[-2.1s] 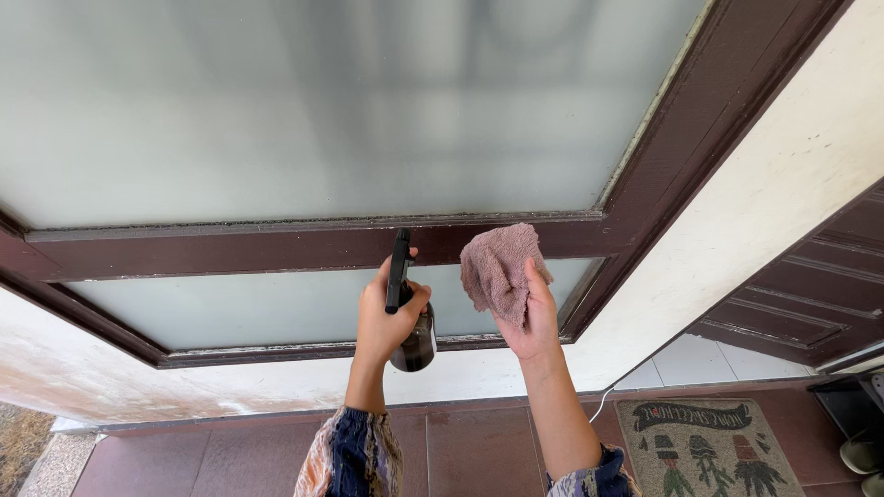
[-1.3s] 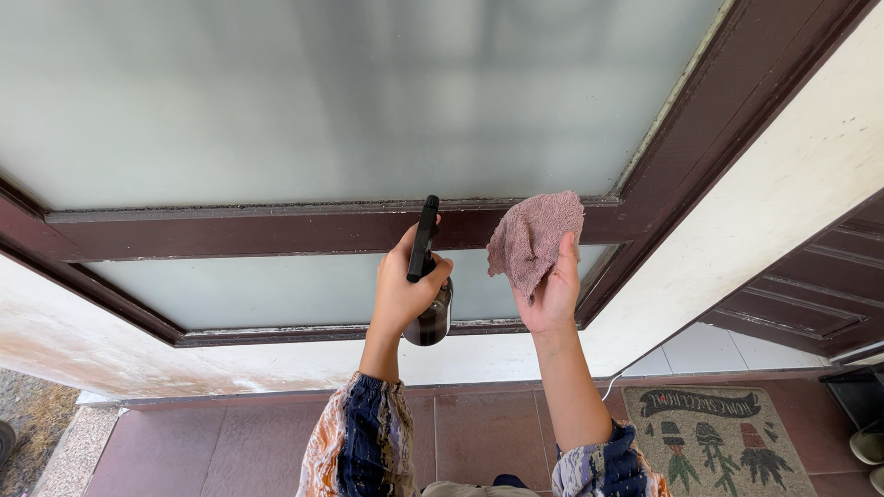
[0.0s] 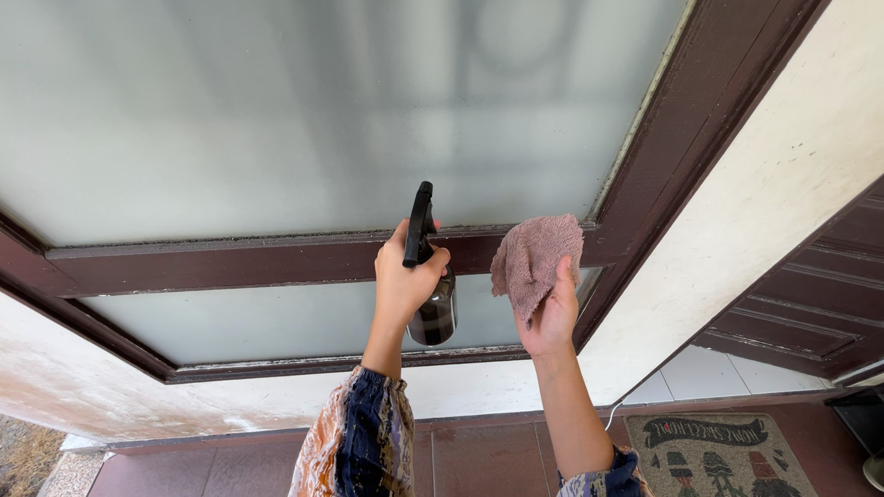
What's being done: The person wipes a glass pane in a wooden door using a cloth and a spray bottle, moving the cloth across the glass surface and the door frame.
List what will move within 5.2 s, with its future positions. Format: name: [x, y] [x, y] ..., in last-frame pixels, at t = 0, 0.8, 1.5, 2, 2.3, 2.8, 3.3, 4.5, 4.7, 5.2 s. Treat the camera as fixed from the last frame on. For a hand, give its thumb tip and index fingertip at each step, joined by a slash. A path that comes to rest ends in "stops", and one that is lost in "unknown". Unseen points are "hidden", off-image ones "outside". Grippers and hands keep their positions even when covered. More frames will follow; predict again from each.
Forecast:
dark spray bottle with black trigger: [428, 276] [424, 235] [400, 273] [394, 247] [402, 236] [422, 231] [418, 232] [392, 213] [401, 207] [430, 195]
pink cleaning cloth: [535, 262] [587, 195] [587, 75] [477, 51] [624, 107] [595, 74] [541, 96] [686, 4] [516, 73] [658, 4]
left hand: [442, 253]/[436, 228] [439, 207]/[429, 164] [412, 246]/[395, 202] [407, 221]/[395, 176] [418, 213]/[413, 168] [437, 213]/[436, 170] [436, 214]/[439, 171] [410, 195]/[413, 150] [421, 190]/[425, 145] [452, 176]/[454, 134]
right hand: [571, 258]/[539, 236] [565, 193]/[586, 169] [523, 96]/[561, 43] [436, 108]/[442, 31] [560, 123]/[619, 73] [531, 102]/[592, 46] [488, 123]/[532, 69] [600, 31]/outside [456, 113]/[500, 42] [602, 24]/outside

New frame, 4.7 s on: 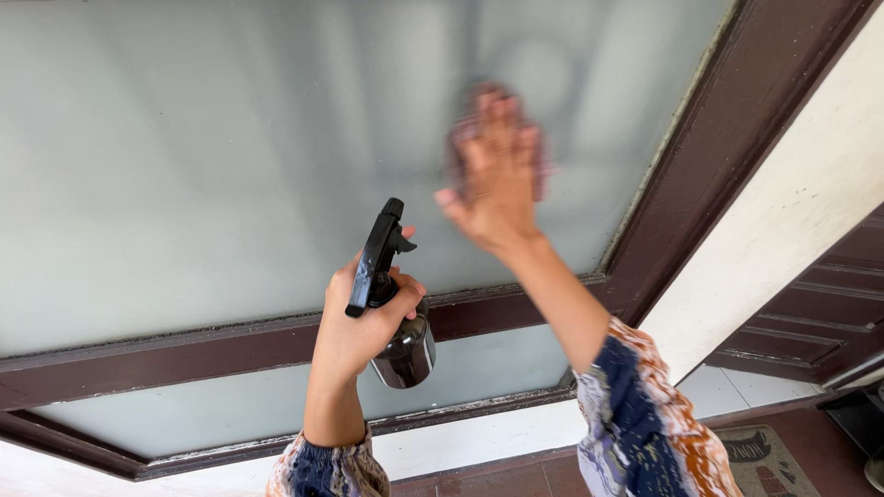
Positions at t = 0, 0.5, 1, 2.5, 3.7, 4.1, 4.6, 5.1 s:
dark spray bottle with black trigger: [395, 308] [424, 288] [429, 290] [418, 306] [340, 324] [320, 330] [270, 346] [241, 358]
pink cleaning cloth: [497, 145] [635, 73] [519, 137] [513, 229] [405, 168] [522, 144] [310, 171] [408, 182]
left hand: [416, 287]/[412, 234] [447, 267]/[442, 217] [453, 270]/[443, 218] [437, 282]/[431, 234] [359, 298]/[347, 252] [336, 306]/[326, 256] [285, 319]/[273, 270] [252, 328]/[246, 275]
right hand: [437, 188]/[477, 115] [581, 94]/[618, 25] [470, 167]/[482, 113] [463, 250]/[485, 202] [359, 203]/[348, 154] [467, 167]/[492, 111] [269, 211]/[245, 159] [350, 215]/[358, 156]

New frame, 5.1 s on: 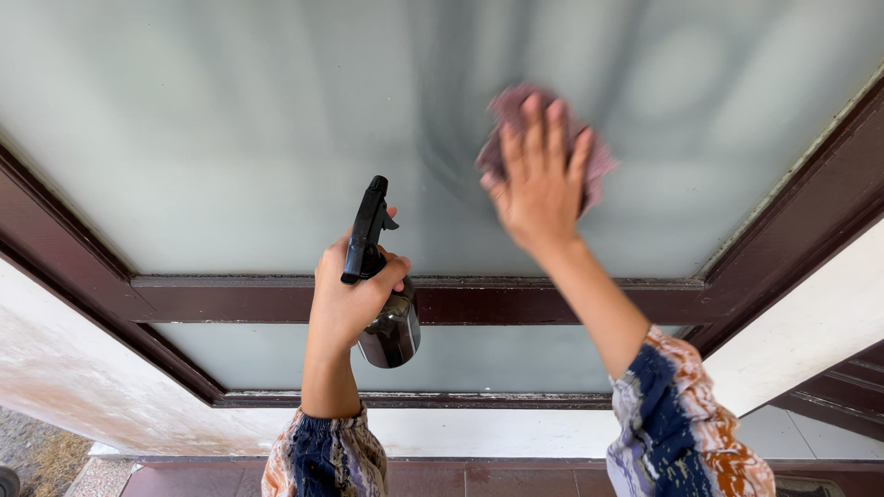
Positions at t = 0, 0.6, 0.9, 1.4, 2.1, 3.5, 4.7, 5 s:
dark spray bottle with black trigger: [383, 286] [344, 294] [333, 301] [320, 299] [213, 284] [215, 286] [111, 324] [37, 351]
pink cleaning cloth: [547, 149] [488, 52] [496, 140] [368, 130] [342, 174] [406, 16] [193, 126] [144, 40]
left hand: [399, 260]/[394, 213] [359, 269]/[353, 220] [347, 274]/[340, 228] [334, 270]/[327, 225] [224, 257]/[228, 209] [229, 261]/[238, 212] [125, 291]/[132, 236] [46, 315]/[50, 256]
right hand: [482, 175]/[505, 118] [414, 83]/[420, 8] [438, 172]/[451, 114] [325, 172]/[305, 113] [304, 210]/[298, 162] [352, 66]/outside [173, 183]/[131, 125] [97, 88]/[55, 8]

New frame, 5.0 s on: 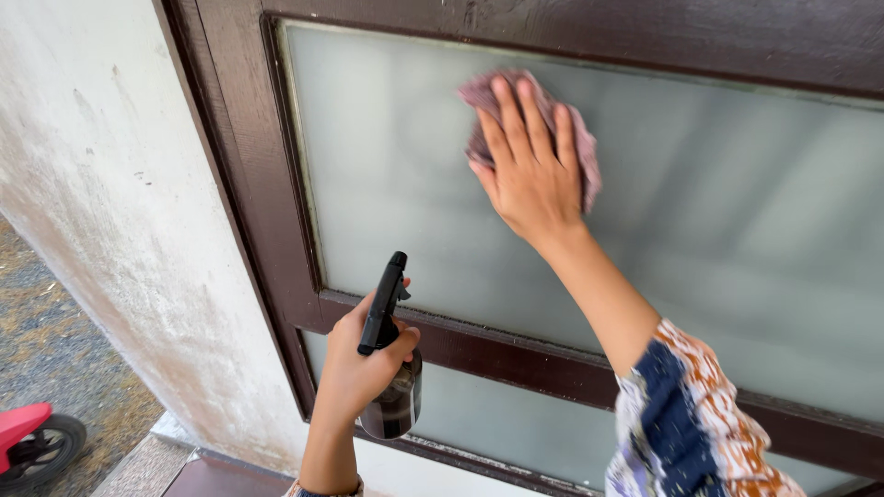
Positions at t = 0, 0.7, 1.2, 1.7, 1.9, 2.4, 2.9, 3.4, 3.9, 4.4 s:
dark spray bottle with black trigger: [388, 359] [349, 379] [358, 373] [334, 351] [333, 341] [311, 309] [293, 320] [249, 325] [234, 344] [236, 344]
pink cleaning cloth: [533, 138] [636, 132] [537, 151] [413, 220] [462, 206] [401, 211] [360, 102] [343, 92] [337, 195] [307, 42]
left hand: [409, 332]/[405, 282] [372, 357]/[372, 303] [379, 352]/[381, 302] [354, 325]/[351, 279] [350, 319]/[350, 278] [330, 279]/[324, 247] [310, 292]/[308, 247] [268, 295]/[272, 256] [253, 312]/[252, 266] [255, 312]/[259, 265]
right hand: [474, 163]/[488, 109] [544, 117]/[582, 70] [467, 181]/[479, 116] [381, 266]/[362, 209] [418, 250]/[411, 194] [375, 258]/[348, 197] [318, 158]/[306, 76] [309, 141]/[284, 69] [327, 244]/[298, 190] [271, 102]/[252, 27]

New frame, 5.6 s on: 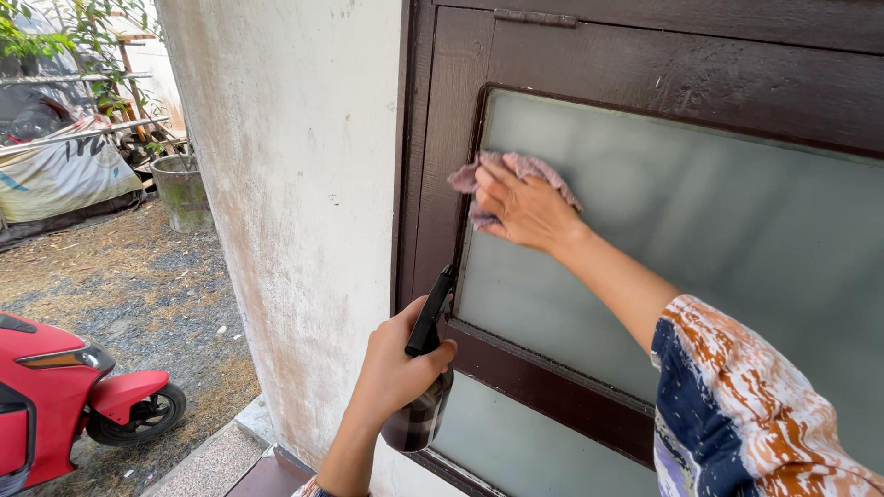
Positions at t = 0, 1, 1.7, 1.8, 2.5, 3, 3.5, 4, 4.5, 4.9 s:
dark spray bottle with black trigger: [418, 370] [411, 376] [415, 391] [411, 393] [422, 399] [452, 405] [476, 409] [491, 416] [491, 412] [498, 405]
pink cleaning cloth: [514, 189] [538, 190] [497, 307] [506, 270] [521, 319] [522, 316] [630, 280] [617, 352] [600, 329] [733, 291]
left hand: [445, 347]/[450, 304] [436, 354]/[441, 311] [445, 370]/[446, 334] [440, 372]/[442, 335] [450, 381]/[450, 349] [481, 386]/[483, 346] [506, 393]/[510, 356] [523, 402]/[527, 364] [519, 397]/[521, 355] [528, 388]/[530, 349]
right hand: [477, 231]/[479, 185] [500, 232]/[496, 180] [472, 338]/[465, 294] [478, 304]/[477, 259] [491, 352]/[483, 303] [493, 352]/[489, 301] [576, 303]/[593, 256] [579, 374]/[580, 328] [560, 351]/[569, 305] [667, 299]/[705, 256]

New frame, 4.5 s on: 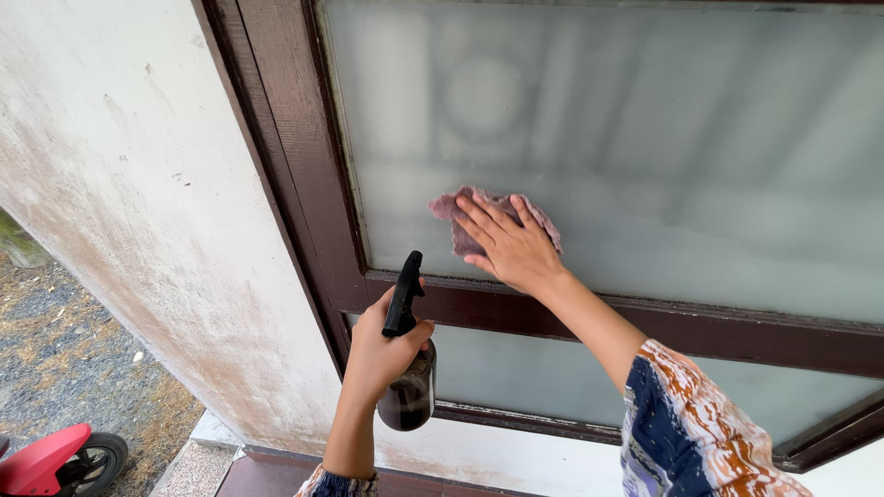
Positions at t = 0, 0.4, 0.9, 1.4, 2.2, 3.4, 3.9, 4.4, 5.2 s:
dark spray bottle with black trigger: [406, 349] [411, 341] [426, 337] [439, 334] [483, 335] [513, 331] [559, 340] [540, 343] [573, 350]
pink cleaning cloth: [495, 225] [597, 145] [521, 252] [505, 202] [579, 207] [682, 203] [745, 232] [565, 244] [636, 252]
left hand: [427, 326]/[421, 283] [432, 314]/[427, 274] [446, 314]/[444, 273] [462, 309]/[455, 270] [506, 312]/[500, 274] [537, 310]/[531, 285] [585, 320]/[579, 283] [562, 322]/[553, 287] [594, 331]/[586, 294]
right hand: [466, 259]/[459, 212] [543, 175]/[565, 117] [495, 286]/[480, 244] [471, 240]/[468, 188] [534, 236]/[547, 186] [626, 212]/[679, 173] [687, 237]/[741, 201] [538, 280]/[524, 243] [598, 280]/[594, 242]

